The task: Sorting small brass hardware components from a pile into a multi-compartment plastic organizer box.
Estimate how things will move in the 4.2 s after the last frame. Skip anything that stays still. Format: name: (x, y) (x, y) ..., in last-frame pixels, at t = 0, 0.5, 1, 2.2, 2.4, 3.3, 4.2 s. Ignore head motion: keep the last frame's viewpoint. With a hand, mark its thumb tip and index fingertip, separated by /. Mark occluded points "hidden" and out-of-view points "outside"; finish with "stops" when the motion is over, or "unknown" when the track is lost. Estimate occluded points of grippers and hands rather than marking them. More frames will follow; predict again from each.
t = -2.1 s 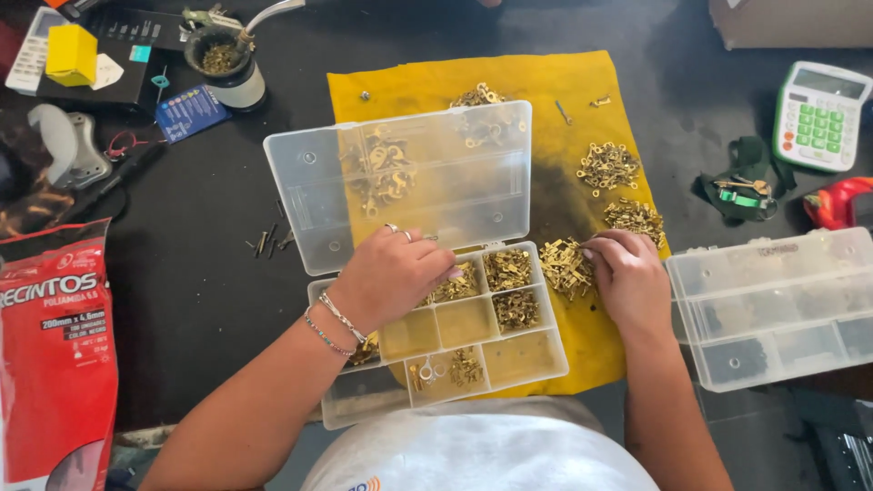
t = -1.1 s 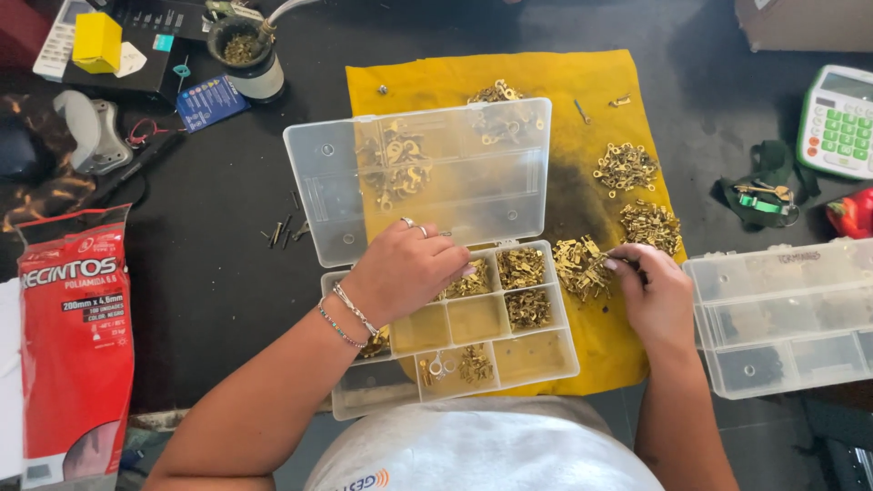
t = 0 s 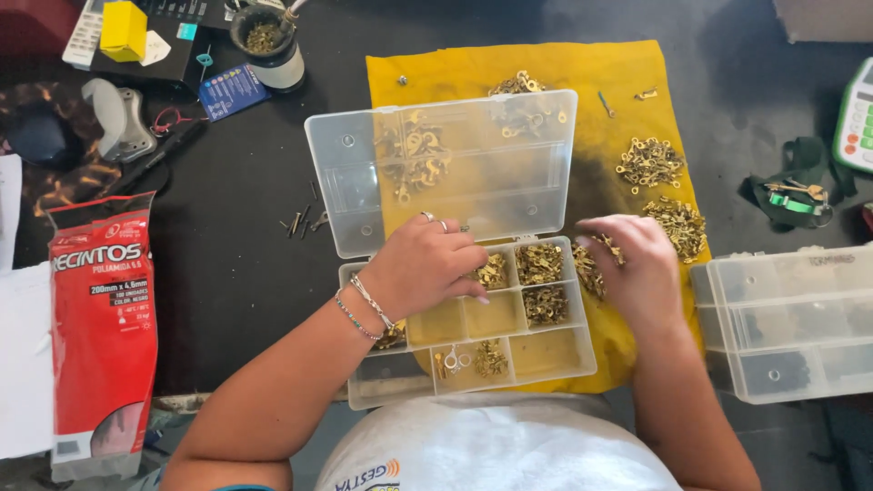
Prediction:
small brass terminal: hidden hidden (603, 242) (498, 260) (497, 261) hidden hidden
left hand: (490, 297)/(464, 265) (491, 296)/(468, 267) (492, 295)/(468, 266) (490, 268)/(473, 265) stops
right hand: (585, 241)/(583, 224) (612, 246)/(615, 238) (607, 250)/(611, 236) (504, 268)/(505, 258) (501, 270)/(503, 248) (611, 256)/(609, 249) (584, 258)/(585, 236)

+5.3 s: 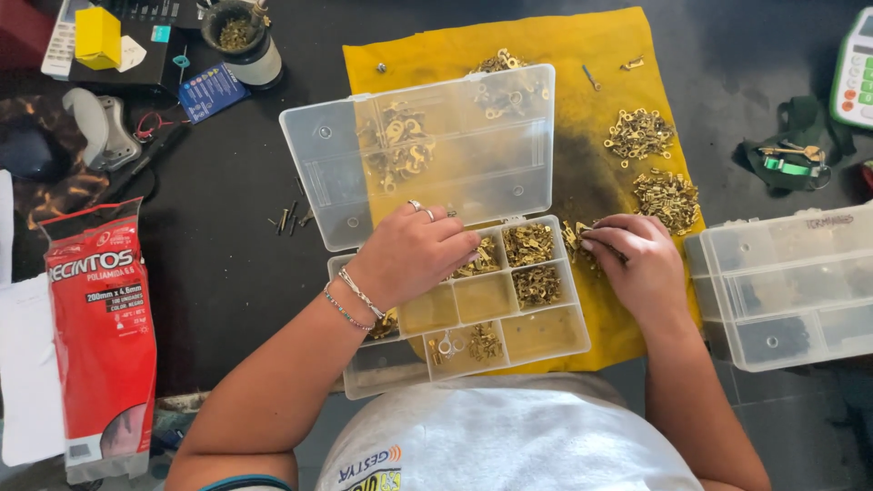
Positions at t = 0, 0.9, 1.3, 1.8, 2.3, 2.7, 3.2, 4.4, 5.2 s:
small brass terminal: (581, 233) (477, 248) (487, 243) hidden hidden hidden hidden hidden hidden
small brass terminal: hidden hidden hidden hidden hidden (578, 227) (498, 250) (486, 235) hidden
left hand: (471, 247)/(465, 243) (479, 253)/(465, 243) (474, 252)/(452, 257) (475, 248)/(473, 241) (474, 243)/(473, 240) (475, 243)/(471, 244) (487, 266)/(479, 248) (475, 248)/(462, 242) (478, 245)/(462, 247)
right hand: (590, 243)/(589, 235) (485, 248)/(481, 240) (500, 246)/(498, 233) (577, 218)/(575, 193) (577, 246)/(576, 230) (588, 237)/(589, 225) (506, 253)/(505, 241) (495, 241)/(489, 230) (592, 244)/(593, 235)

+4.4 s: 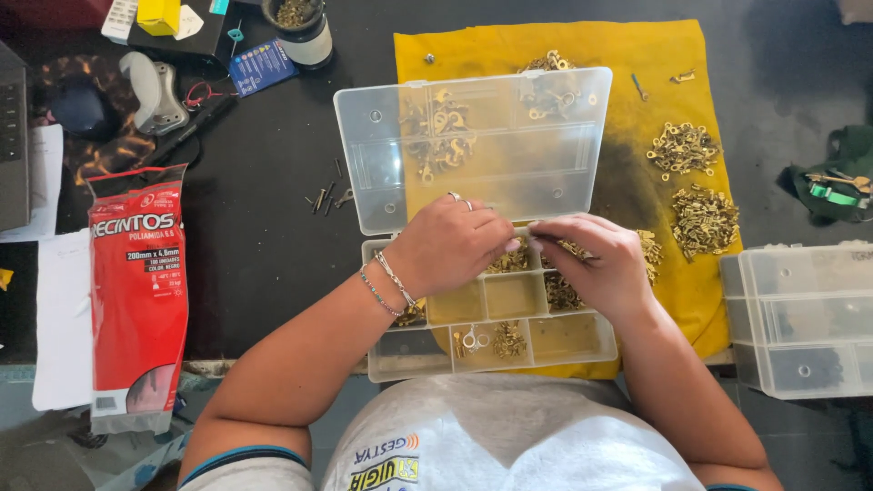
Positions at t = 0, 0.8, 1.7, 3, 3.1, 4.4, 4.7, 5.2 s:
small brass terminal: hidden (620, 248) (519, 243) hidden hidden hidden hidden hidden
small brass terminal: hidden hidden hidden (621, 247) (621, 246) (521, 248) (523, 237) hidden
right hand: (534, 240)/(530, 228) (626, 253)/(628, 245) (528, 249)/(522, 233) (627, 252)/(633, 244) (627, 250)/(631, 244) (524, 257)/(524, 238) (532, 247)/(532, 230) (556, 234)/(555, 218)

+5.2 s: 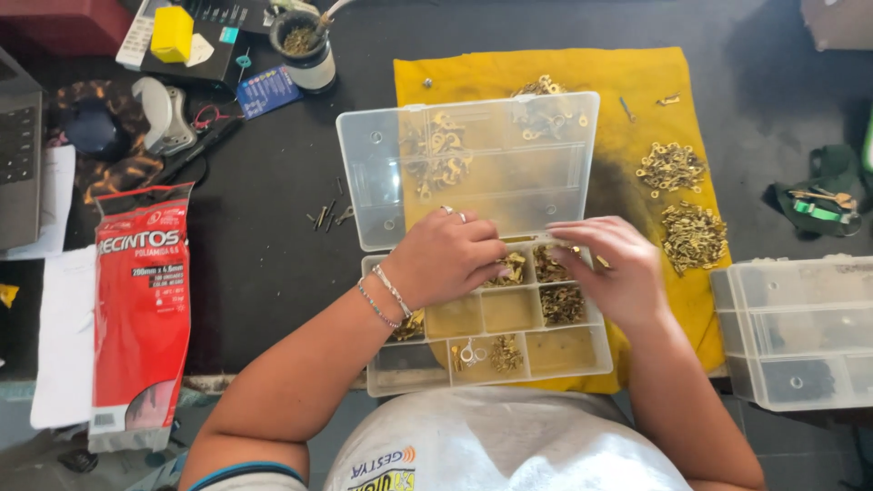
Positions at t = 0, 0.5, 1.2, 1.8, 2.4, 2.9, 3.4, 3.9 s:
small brass terminal: hidden hidden hidden hidden (600, 244) (603, 242) (516, 257) hidden
left hand: (505, 266)/(492, 256) (499, 256)/(494, 251) (507, 264)/(506, 249) (491, 244)/(493, 249) (493, 244)/(498, 249) (498, 249)/(500, 248) (512, 264)/(502, 253) (501, 265)/(489, 255)
right hand: (550, 249)/(548, 232) (625, 288)/(636, 270) (587, 274)/(586, 266) (575, 253)/(572, 236) (611, 253)/(611, 242) (618, 253)/(616, 243) (520, 261)/(517, 251) (605, 260)/(604, 242)

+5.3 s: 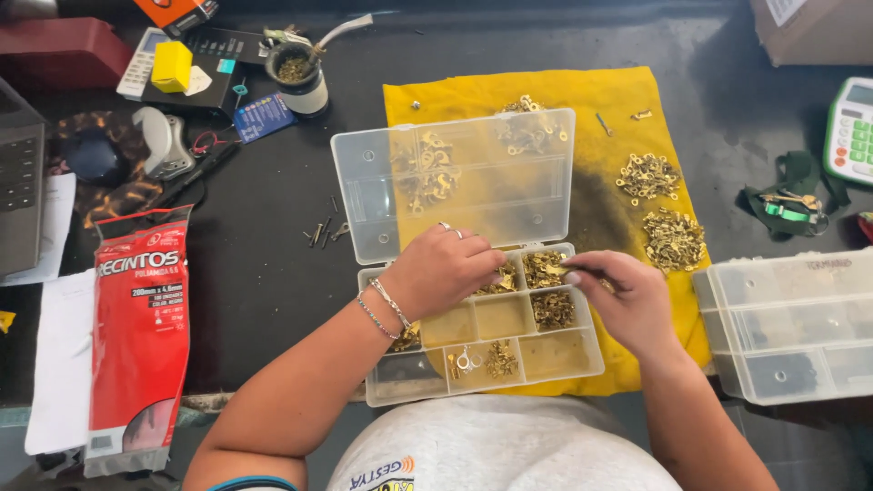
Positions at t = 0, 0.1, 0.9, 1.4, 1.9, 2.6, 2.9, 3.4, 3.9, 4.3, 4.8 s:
small brass terminal: (559, 270) (541, 273) (507, 265) (505, 265) hidden hidden hidden hidden hidden hidden hidden
small brass terminal: hidden hidden hidden hidden hidden hidden hidden hidden (620, 283) (621, 277) (507, 267)
left hand: (501, 276)/(497, 261) (505, 280)/(498, 262) (501, 290)/(481, 269) (502, 296)/(478, 271) (500, 286)/(465, 279) (494, 278)/(473, 274) (492, 276)/(471, 273) (495, 279)/(466, 278) (494, 280)/(465, 279) (495, 281)/(465, 279) (500, 294)/(478, 269)
right hand: (570, 273)/(568, 261) (552, 274)/(549, 262) (519, 269)/(513, 260) (515, 271)/(511, 261) (623, 285)/(638, 252) (633, 281)/(634, 273) (642, 282)/(641, 275) (673, 250)/(683, 237) (626, 289)/(628, 279) (636, 284)/(633, 273) (523, 269)/(519, 258)

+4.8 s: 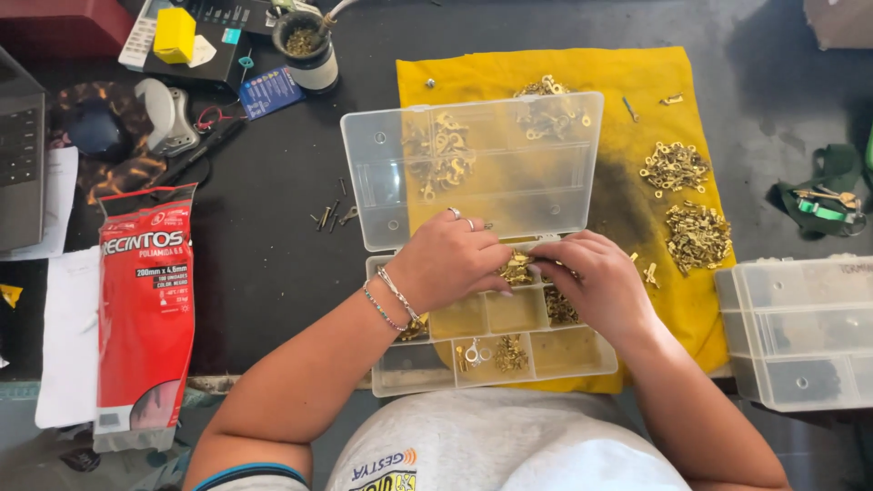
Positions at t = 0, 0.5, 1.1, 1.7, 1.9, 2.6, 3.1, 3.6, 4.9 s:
left hand: (514, 287)/(492, 260) (509, 289)/(485, 260) (510, 286)/(488, 259) (516, 283)/(478, 268) (517, 280)/(479, 268) (509, 277)/(488, 262) (509, 272)/(488, 265) (509, 270)/(492, 264) (497, 242)/(487, 243)
right hand: (539, 261)/(536, 251) (534, 262)/(528, 247) (574, 252)/(568, 234) (630, 268)/(629, 265) (636, 264)/(638, 260) (604, 278)/(623, 252) (639, 263)/(648, 255) (655, 249)/(657, 244) (615, 305)/(637, 251)

